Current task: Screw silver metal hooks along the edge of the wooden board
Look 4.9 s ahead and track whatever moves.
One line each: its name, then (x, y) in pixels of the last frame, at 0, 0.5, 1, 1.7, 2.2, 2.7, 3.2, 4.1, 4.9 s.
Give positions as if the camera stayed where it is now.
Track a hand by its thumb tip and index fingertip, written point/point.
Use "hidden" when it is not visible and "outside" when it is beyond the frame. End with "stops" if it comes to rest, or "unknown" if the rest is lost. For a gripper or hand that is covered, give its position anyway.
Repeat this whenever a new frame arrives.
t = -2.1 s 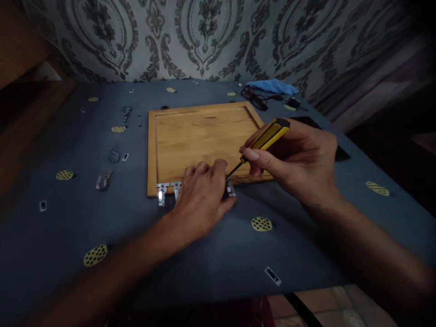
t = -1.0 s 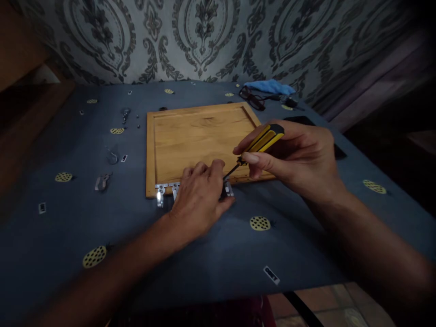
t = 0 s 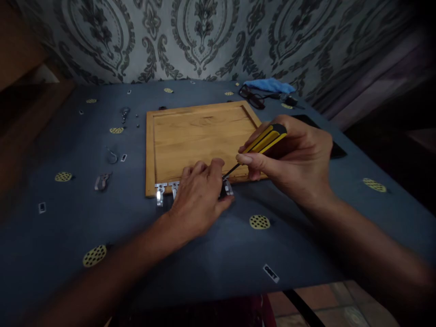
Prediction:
yellow and black screwdriver: (259, 146) (270, 138) (259, 145) (256, 146) (256, 145) (257, 146) (264, 140) (267, 143) (259, 145)
right hand: (228, 163)/(253, 155) (240, 143)/(266, 146) (229, 155)/(252, 153) (232, 161)/(239, 148) (235, 158)/(238, 148) (236, 158)/(241, 149) (240, 147)/(246, 147) (243, 145)/(248, 148) (235, 150)/(243, 149)

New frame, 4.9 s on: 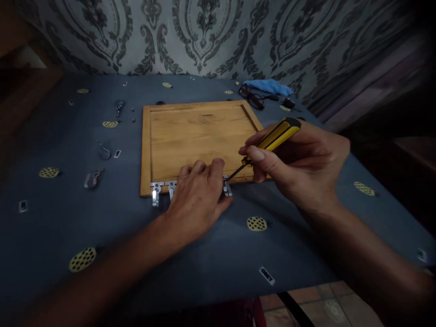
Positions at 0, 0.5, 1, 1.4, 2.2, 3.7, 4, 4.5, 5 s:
yellow and black screwdriver: (267, 145) (291, 140) (279, 143) (281, 142) (274, 144) (288, 149) (301, 139) (294, 143) (292, 145)
right hand: (240, 149)/(249, 148) (258, 147)/(263, 150) (265, 144)/(267, 155) (261, 145)/(292, 160) (264, 147)/(275, 157) (274, 159)/(295, 169) (280, 137)/(309, 149) (270, 139)/(312, 150) (276, 139)/(302, 150)

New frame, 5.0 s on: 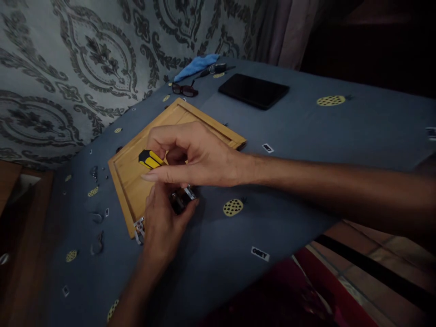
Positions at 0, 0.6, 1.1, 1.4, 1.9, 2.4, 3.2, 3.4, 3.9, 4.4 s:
yellow and black screwdriver: (156, 164) (151, 165) (153, 168) (154, 170) (149, 166) (146, 170) (152, 166) (152, 169) (157, 152) (157, 159)
right hand: (140, 170)/(167, 162) (141, 172)/(163, 175) (138, 181)/(151, 173) (139, 184)/(164, 171) (139, 179)/(153, 180) (142, 181)/(157, 177) (146, 178)/(165, 162) (151, 179)/(168, 174) (143, 162)/(171, 148) (145, 171)/(170, 158)

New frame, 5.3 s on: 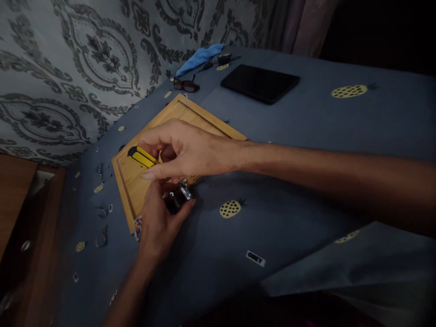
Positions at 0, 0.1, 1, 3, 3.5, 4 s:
yellow and black screwdriver: (150, 163) (149, 162) (149, 161) (169, 164) (182, 164) hidden
right hand: (143, 175)/(162, 160) (145, 174)/(162, 164) (138, 171)/(165, 156) (171, 176)/(158, 169) (181, 182)/(168, 175) unknown

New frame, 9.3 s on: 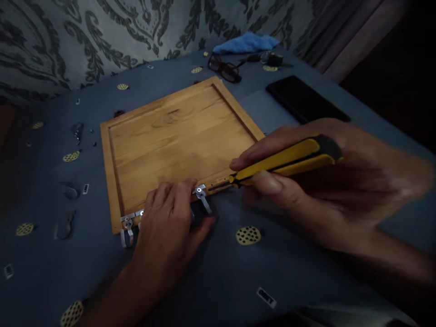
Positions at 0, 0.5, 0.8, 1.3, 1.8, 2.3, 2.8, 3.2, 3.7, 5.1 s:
yellow and black screwdriver: hidden (256, 165) (246, 165) (227, 165) (223, 163) (242, 161) (231, 163) (229, 160) (235, 127) (188, 132)

